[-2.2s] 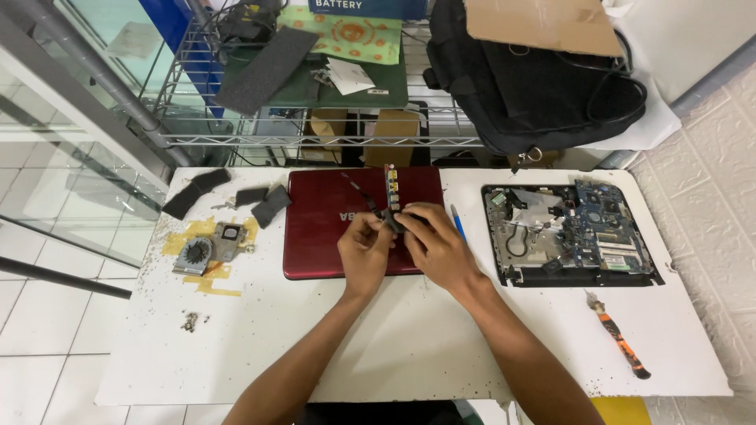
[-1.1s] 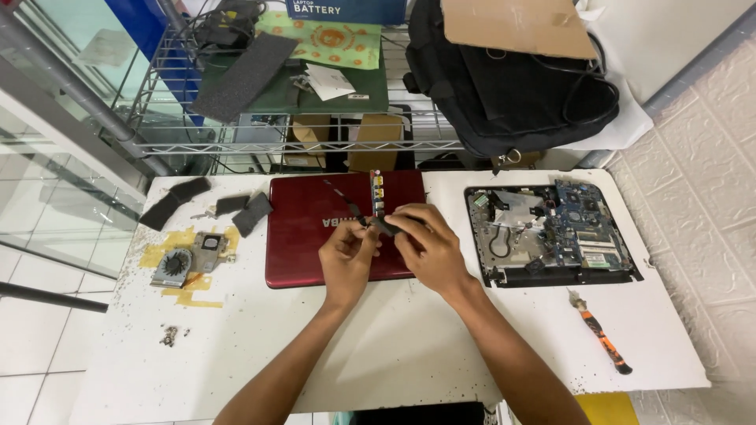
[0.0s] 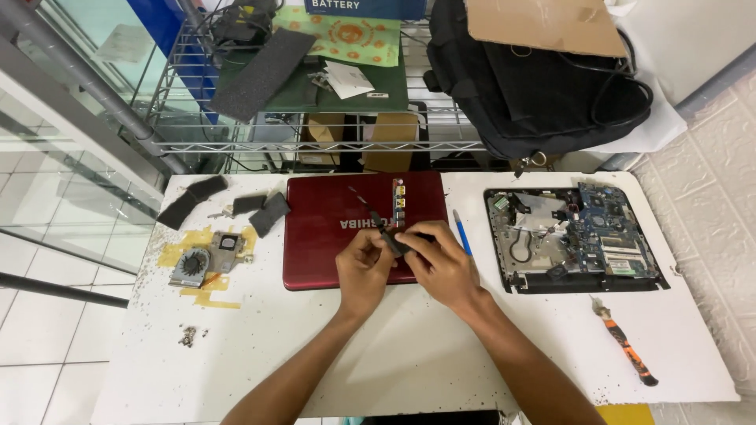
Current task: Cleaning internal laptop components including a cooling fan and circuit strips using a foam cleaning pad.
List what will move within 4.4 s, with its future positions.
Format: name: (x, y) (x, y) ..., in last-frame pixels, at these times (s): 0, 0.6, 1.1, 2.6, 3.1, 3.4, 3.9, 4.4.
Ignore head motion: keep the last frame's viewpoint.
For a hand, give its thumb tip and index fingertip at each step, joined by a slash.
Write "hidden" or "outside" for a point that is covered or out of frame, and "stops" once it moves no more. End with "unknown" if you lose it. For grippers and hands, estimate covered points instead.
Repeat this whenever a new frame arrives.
narrow circuit board with ports and ribbon cable: (398, 207) (403, 208) (406, 209) (407, 215) (402, 213) (402, 213) (407, 213) (411, 218)
dark grey foam cleaning pad: (399, 243) (416, 239) (402, 244) (409, 251) (418, 249) (419, 246) (415, 239) (422, 239)

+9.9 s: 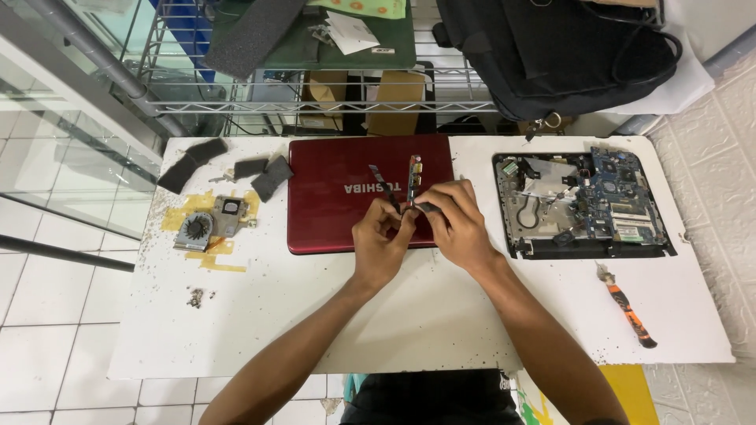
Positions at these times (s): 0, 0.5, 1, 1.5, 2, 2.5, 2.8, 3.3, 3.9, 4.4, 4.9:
dark grey foam cleaning pad: (429, 205) (427, 204) (425, 204) (428, 194) (424, 200) (428, 198) (424, 203) (431, 197) (428, 199) (433, 197) (436, 192)
right hand: (427, 201)/(417, 200) (421, 201)/(416, 199) (420, 203)/(411, 200) (420, 200)/(414, 200) (428, 200)/(415, 199) (433, 198)/(415, 198) (429, 201)/(414, 201) (436, 196)/(418, 196) (431, 198)/(414, 200) (439, 192)/(421, 195) (437, 192)/(423, 192)

